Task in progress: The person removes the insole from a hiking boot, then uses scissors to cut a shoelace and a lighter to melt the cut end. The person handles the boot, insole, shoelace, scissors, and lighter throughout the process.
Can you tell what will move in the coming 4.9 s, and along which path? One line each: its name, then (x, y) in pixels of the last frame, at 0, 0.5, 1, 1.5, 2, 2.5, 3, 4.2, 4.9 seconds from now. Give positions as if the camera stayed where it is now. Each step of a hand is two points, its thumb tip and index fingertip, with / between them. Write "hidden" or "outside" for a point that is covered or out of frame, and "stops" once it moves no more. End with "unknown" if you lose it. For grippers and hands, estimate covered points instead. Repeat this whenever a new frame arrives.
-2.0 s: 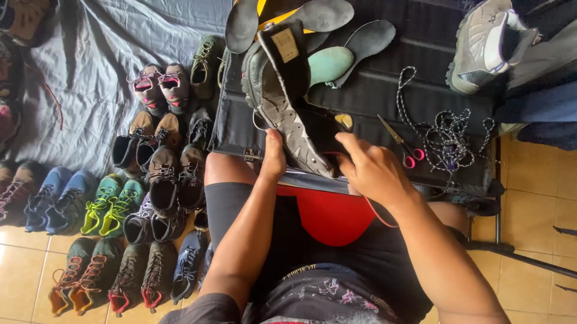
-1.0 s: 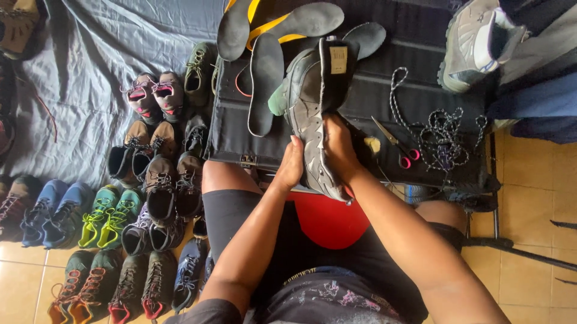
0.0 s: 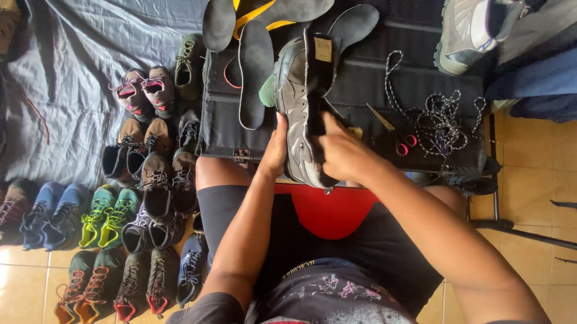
grey unlaced hiking boot: (302, 110) (305, 113) (312, 123) (322, 125) (328, 123) (333, 132) (334, 132) (331, 131) (338, 131)
left hand: (284, 104)/(300, 120) (282, 105)/(290, 120) (290, 114)/(295, 123) (292, 118)/(310, 130) (294, 120)/(311, 119) (303, 127)/(316, 128) (310, 125)/(315, 122) (312, 125)/(308, 116) (323, 129)/(313, 116)
right hand: (325, 167)/(322, 143) (315, 173)/(317, 161) (305, 169)/(311, 159) (333, 107)/(330, 114) (340, 116)/(338, 125) (350, 130)/(347, 136) (349, 140)/(344, 144) (361, 126)/(353, 133) (364, 154)/(371, 151)

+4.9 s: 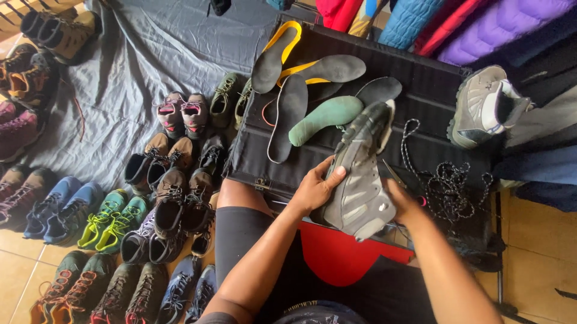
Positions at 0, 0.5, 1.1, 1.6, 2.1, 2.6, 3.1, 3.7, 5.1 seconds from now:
grey unlaced hiking boot: (359, 176) (361, 188) (273, 147) (239, 140) (254, 140) (257, 145) (278, 147) (227, 149) (284, 142)
red-backed dark insole: hidden hidden (435, 168) (382, 116) stops
yellow-edged dark insole: (323, 70) (323, 70) (323, 70) (323, 70) (325, 73) (359, 50) (342, 144) (342, 138) (342, 138)
yellow-edged dark insole: (275, 57) (275, 57) (275, 57) (275, 57) (275, 57) (275, 57) (275, 57) (275, 57) (348, 149)
left hand: (348, 170)/(338, 158) (350, 182)/(337, 161) (250, 152)/(271, 149) (234, 152)/(258, 155) (238, 149)/(261, 154) (234, 152)/(262, 154) (244, 152)/(273, 154) (220, 156)/(248, 155) (249, 146)/(283, 151)
right hand: (379, 201)/(385, 199) (400, 222)/(404, 227) (431, 180)/(440, 189) (387, 125)/(391, 127) (344, 94)/(352, 81) (394, 58)/(403, 43) (350, 118)/(352, 113) (271, 109)/(263, 91) (340, 171)/(349, 136)

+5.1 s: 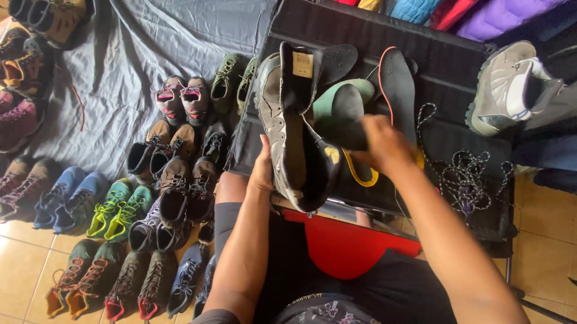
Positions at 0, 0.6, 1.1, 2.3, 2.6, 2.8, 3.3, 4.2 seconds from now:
grey unlaced hiking boot: (294, 128) (282, 119) (312, 131) (323, 141) (303, 125) (313, 129) (312, 126) (316, 133)
yellow-edged dark insole: (361, 135) (351, 174) (367, 219) hidden hidden hidden hidden (311, 167)
left hand: (258, 132)/(293, 137) (262, 135)/(279, 133) (286, 143)/(298, 147) (302, 137)/(314, 147) (280, 128)/(299, 133) (293, 135)/(303, 144) (286, 139)/(296, 149) (290, 133)/(304, 146)
right hand: (352, 157)/(363, 120) (349, 199)/(372, 155) (330, 181)/(336, 146) (331, 171)/(330, 153) (332, 181)/(332, 176) (330, 141)/(317, 155) (333, 149)/(328, 140) (385, 135)/(374, 137)

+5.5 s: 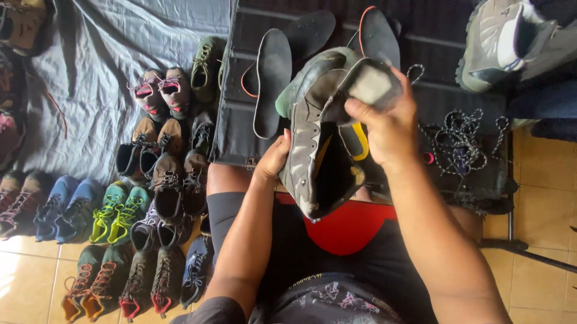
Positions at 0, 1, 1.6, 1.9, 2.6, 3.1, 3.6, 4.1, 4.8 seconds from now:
grey unlaced hiking boot: (325, 133) (327, 153) (351, 141) (340, 157) (334, 202) stops
thin black cord: hidden hidden hidden hidden (366, 165) (380, 164) (361, 113) (296, 97) (351, 51)
black-and-white speckled shoelaces: (458, 137) (458, 137) (458, 137) (458, 137) (458, 137) (458, 137) (458, 137) (437, 132) (461, 146)
left hand: (292, 132)/(307, 143) (312, 139)/(315, 158) (322, 156)/(319, 157) (315, 177)/(314, 178) (308, 209)/(298, 197) (380, 167)/(379, 154) (314, 58)/(311, 72) (247, 88)/(245, 87) (388, 155)/(393, 154)
right hand: (340, 101)/(377, 67) (349, 163)/(333, 143) (331, 170)/(334, 171) (330, 193)/(331, 183) (366, 173)/(373, 163) (390, 168)/(385, 162) (403, 156)/(405, 147) (428, 146)/(432, 146) (407, 153)/(405, 148)

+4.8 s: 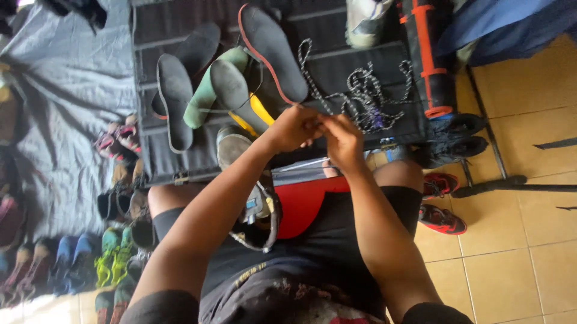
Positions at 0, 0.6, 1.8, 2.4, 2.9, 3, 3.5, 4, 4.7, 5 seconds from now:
black-and-white speckled shoelaces: (359, 99) (343, 97) (317, 111) (317, 108) (320, 110) (321, 108) (322, 107) (327, 117) (307, 118) (301, 113)
left hand: (317, 130)/(321, 128) (196, 59)/(200, 52) (295, 120)/(297, 120) (183, 85)/(189, 85) (167, 88)/(166, 92) (169, 91)/(166, 95) (233, 96)/(227, 80) (326, 105)/(323, 87) (265, 99)/(269, 102) (156, 101)/(160, 116)
right hand: (322, 123)/(315, 119) (365, 114)/(362, 104) (335, 123)/(331, 121) (367, 110)/(364, 107) (380, 99)/(379, 98) (376, 97)/(378, 89) (368, 100)/(366, 89) (358, 92)/(356, 83) (333, 110)/(329, 107) (356, 91)/(351, 89)

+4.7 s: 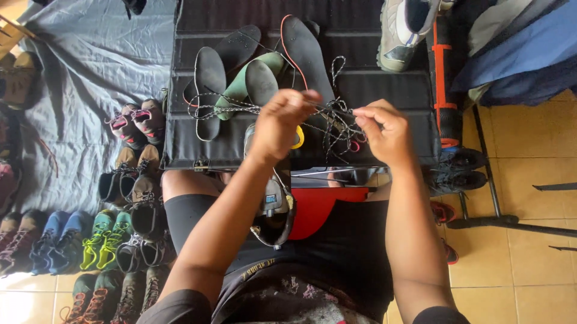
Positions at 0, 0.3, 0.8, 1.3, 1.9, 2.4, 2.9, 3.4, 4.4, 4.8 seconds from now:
black-and-white speckled shoelaces: (335, 119) (330, 114) (320, 119) (325, 117) (326, 121) (327, 125) (304, 122) (303, 118) (304, 117) (312, 110)
left hand: (297, 97)/(300, 100) (194, 85)/(195, 100) (301, 124)/(292, 123) (195, 79)/(206, 94) (211, 110)/(202, 95) (318, 138)/(322, 126) (310, 139)/(309, 138) (301, 157)/(301, 153) (296, 150)/(300, 152) (299, 147)/(299, 149)
right hand: (358, 116)/(354, 112) (379, 101)/(374, 100) (321, 111)/(320, 108) (357, 119)/(355, 112) (363, 114)/(361, 114) (357, 109)/(356, 111) (313, 134)/(313, 134) (305, 159)/(305, 144) (307, 158)/(309, 138) (311, 148)/(307, 142)

